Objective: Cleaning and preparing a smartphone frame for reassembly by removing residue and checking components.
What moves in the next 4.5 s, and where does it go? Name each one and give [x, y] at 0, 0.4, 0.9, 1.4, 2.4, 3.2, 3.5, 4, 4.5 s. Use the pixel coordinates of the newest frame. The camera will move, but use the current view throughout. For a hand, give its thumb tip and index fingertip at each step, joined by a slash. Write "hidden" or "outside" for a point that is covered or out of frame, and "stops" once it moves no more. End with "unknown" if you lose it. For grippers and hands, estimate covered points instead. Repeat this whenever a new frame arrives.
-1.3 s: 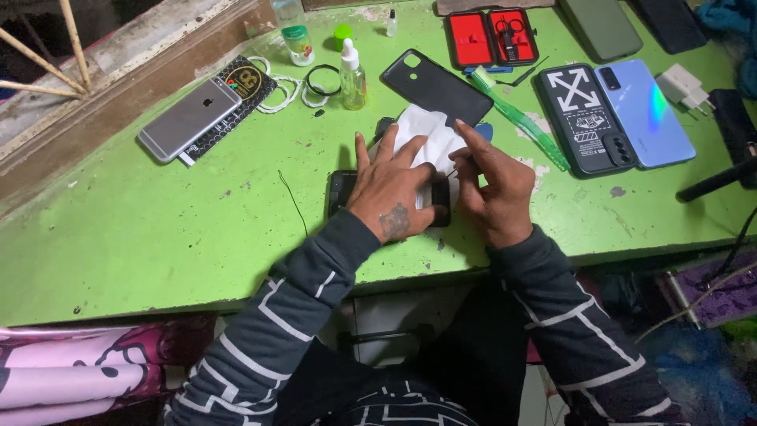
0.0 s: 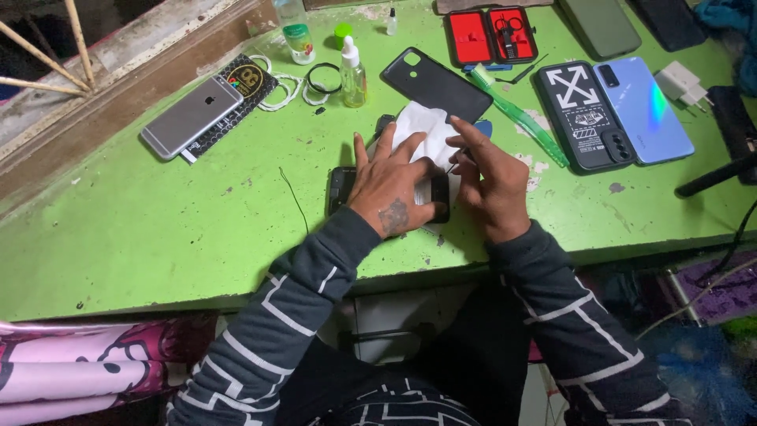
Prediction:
right hand: [464, 153]/[458, 118] [461, 155]/[456, 121] [456, 158]/[450, 128] [450, 160]/[446, 131] [456, 158]/[445, 123] [458, 151]/[449, 121] [462, 154]/[447, 128] [462, 151]/[450, 119] [460, 152]/[451, 114]

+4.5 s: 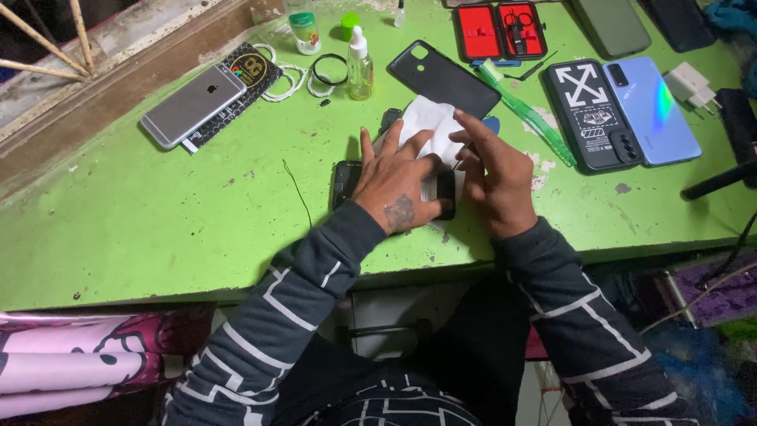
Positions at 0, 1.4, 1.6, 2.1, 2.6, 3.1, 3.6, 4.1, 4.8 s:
right hand: [468, 147]/[461, 109] [468, 150]/[461, 123] [469, 147]/[467, 106] [476, 150]/[477, 109] [468, 152]/[463, 126] [471, 150]/[463, 132] [490, 144]/[494, 105] [494, 141]/[498, 106] [493, 137]/[495, 109]

